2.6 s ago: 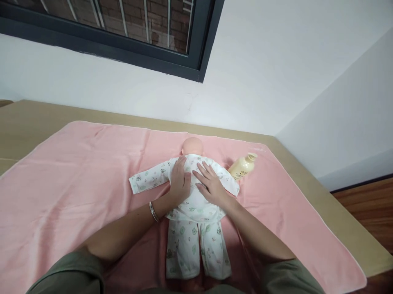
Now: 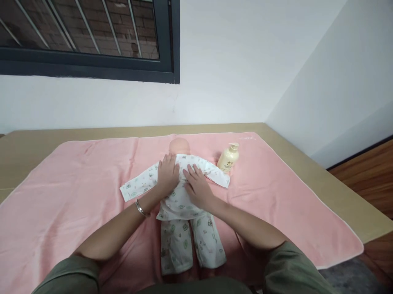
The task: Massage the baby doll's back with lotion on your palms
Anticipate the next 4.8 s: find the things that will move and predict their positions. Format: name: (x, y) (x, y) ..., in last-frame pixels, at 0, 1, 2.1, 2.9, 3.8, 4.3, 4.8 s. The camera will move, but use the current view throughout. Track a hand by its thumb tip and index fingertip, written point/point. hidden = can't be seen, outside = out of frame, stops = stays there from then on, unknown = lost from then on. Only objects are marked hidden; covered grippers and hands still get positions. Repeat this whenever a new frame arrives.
left hand: (176, 164)/(176, 155) (177, 174)/(176, 164) (178, 165)/(173, 156) (175, 161)/(176, 153) (180, 164)/(177, 155) (178, 162)/(178, 155) (181, 162)/(180, 154)
right hand: (185, 181)/(182, 168) (188, 162)/(184, 156) (187, 153)/(189, 156) (180, 176)/(178, 164) (185, 158)/(185, 153) (183, 166)/(182, 157) (185, 161)/(185, 155)

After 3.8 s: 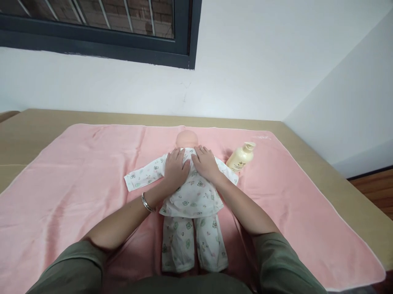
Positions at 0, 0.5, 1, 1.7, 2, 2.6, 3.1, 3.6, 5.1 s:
left hand: (187, 159)/(185, 149) (186, 157)/(185, 149) (188, 157)/(188, 148) (177, 164)/(177, 151) (185, 167)/(184, 154) (217, 146)/(226, 147) (230, 142)/(242, 145) (213, 160)/(228, 170) (173, 154)/(174, 147)
right hand: (193, 153)/(193, 147) (190, 161)/(190, 152) (192, 157)/(193, 149) (183, 161)/(183, 149) (187, 165)/(186, 151) (239, 157)/(237, 142) (243, 154)/(240, 140) (237, 148)/(235, 134) (182, 162)/(182, 151)

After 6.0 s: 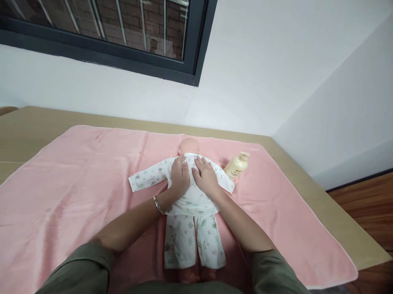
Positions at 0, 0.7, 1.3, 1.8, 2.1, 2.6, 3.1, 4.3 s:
left hand: (184, 161)/(185, 154) (189, 164)/(192, 160) (189, 163)/(180, 156) (188, 163)/(189, 157) (188, 157)/(187, 152) (192, 162)/(191, 154) (191, 166)/(192, 160) (190, 166)/(189, 156)
right hand: (192, 167)/(193, 158) (196, 182)/(196, 169) (205, 170)/(206, 172) (199, 153)/(201, 156) (192, 166)/(193, 158) (194, 167)/(193, 158) (194, 172)/(191, 160) (195, 162)/(197, 155)

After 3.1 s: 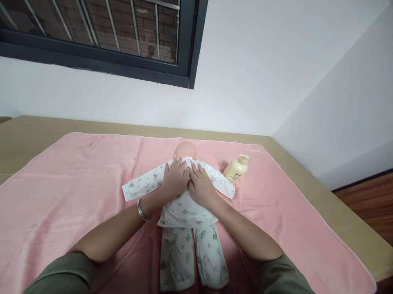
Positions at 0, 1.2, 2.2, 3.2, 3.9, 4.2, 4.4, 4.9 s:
right hand: (189, 178)/(187, 166) (191, 167)/(193, 159) (189, 176)/(187, 166) (188, 167)/(188, 159) (189, 170)/(193, 161) (189, 171)/(193, 161) (188, 170)/(189, 161) (187, 173)/(185, 164)

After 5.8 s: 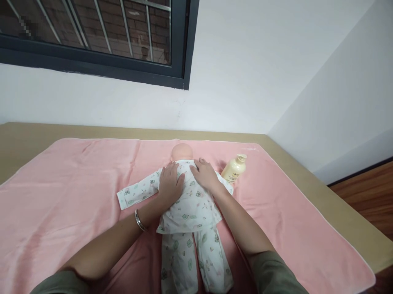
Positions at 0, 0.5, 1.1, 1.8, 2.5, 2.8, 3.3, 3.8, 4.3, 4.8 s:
left hand: (182, 174)/(180, 164) (173, 174)/(174, 163) (183, 181)/(186, 171) (222, 152)/(235, 155) (198, 161)/(219, 168) (175, 149)/(207, 148) (195, 158)/(211, 148) (181, 144)/(200, 137) (183, 174)/(180, 160) (181, 175)/(178, 162)
right hand: (191, 165)/(192, 160) (183, 172)/(181, 161) (193, 169)/(188, 161) (240, 164)/(235, 157) (207, 167)/(206, 147) (188, 201)/(192, 165) (191, 195)/(194, 161) (177, 203)/(174, 170) (187, 176)/(178, 167) (183, 181)/(176, 171)

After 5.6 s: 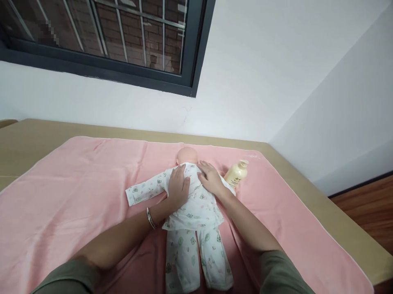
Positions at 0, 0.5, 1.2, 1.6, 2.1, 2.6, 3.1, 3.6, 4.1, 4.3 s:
left hand: (188, 175)/(186, 164) (188, 176)/(188, 165) (184, 167)/(184, 164) (190, 184)/(187, 171) (189, 182)/(189, 171) (188, 182)/(186, 171) (188, 170)/(189, 165) (192, 181)/(192, 170) (191, 179)/(189, 168) (189, 177)/(189, 167)
right hand: (198, 174)/(193, 166) (201, 176)/(197, 171) (192, 172)/(196, 166) (196, 168)/(198, 164) (195, 168)/(197, 162) (198, 166)/(199, 163) (192, 173)/(193, 164) (194, 168)/(193, 162) (194, 168)/(193, 163) (192, 174)/(191, 165)

